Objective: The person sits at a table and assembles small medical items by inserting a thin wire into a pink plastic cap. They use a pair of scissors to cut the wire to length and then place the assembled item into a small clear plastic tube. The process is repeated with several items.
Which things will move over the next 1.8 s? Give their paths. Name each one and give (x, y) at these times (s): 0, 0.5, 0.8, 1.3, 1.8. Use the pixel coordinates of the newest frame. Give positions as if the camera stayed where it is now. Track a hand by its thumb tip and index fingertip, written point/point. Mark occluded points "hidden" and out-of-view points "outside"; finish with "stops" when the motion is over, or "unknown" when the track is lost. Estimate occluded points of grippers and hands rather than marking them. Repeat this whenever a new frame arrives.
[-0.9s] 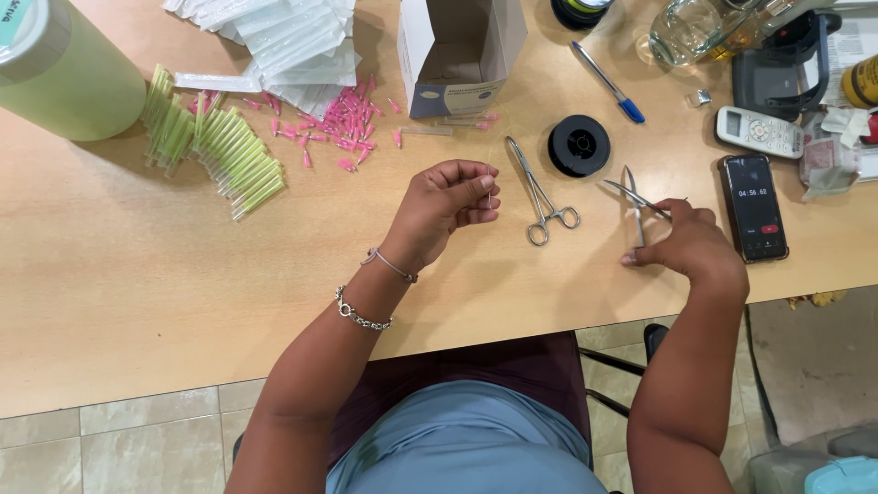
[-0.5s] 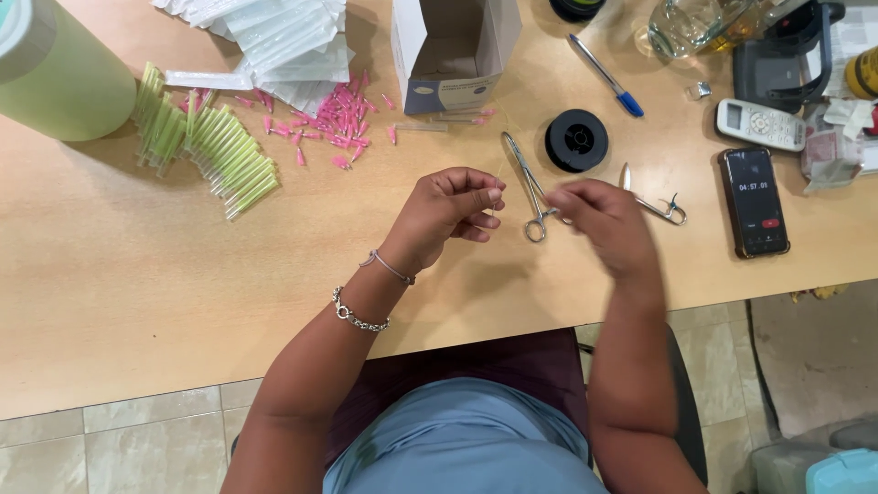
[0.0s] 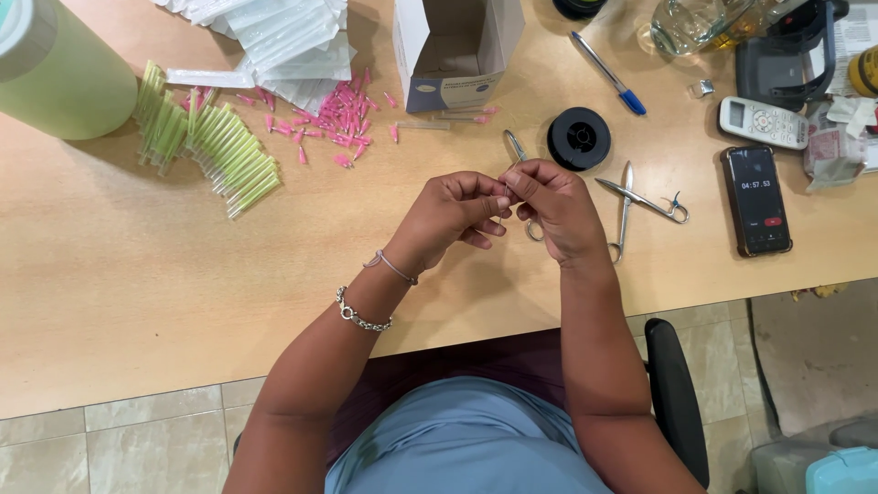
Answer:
steel needle holder forceps: (528, 181) (528, 181) (528, 181) (528, 181) (579, 228)
small needle with thin wire: (508, 198) (511, 192) (511, 192) (502, 191) (484, 170)
left hand: (506, 203)/(506, 199) (509, 204)/(507, 200) (510, 204)/(508, 199) (499, 191)/(500, 184) (483, 178)/(483, 164)
right hand: (510, 174)/(508, 179) (517, 166)/(516, 172) (517, 163)/(517, 168) (542, 234)/(564, 210) (574, 267)/(598, 246)

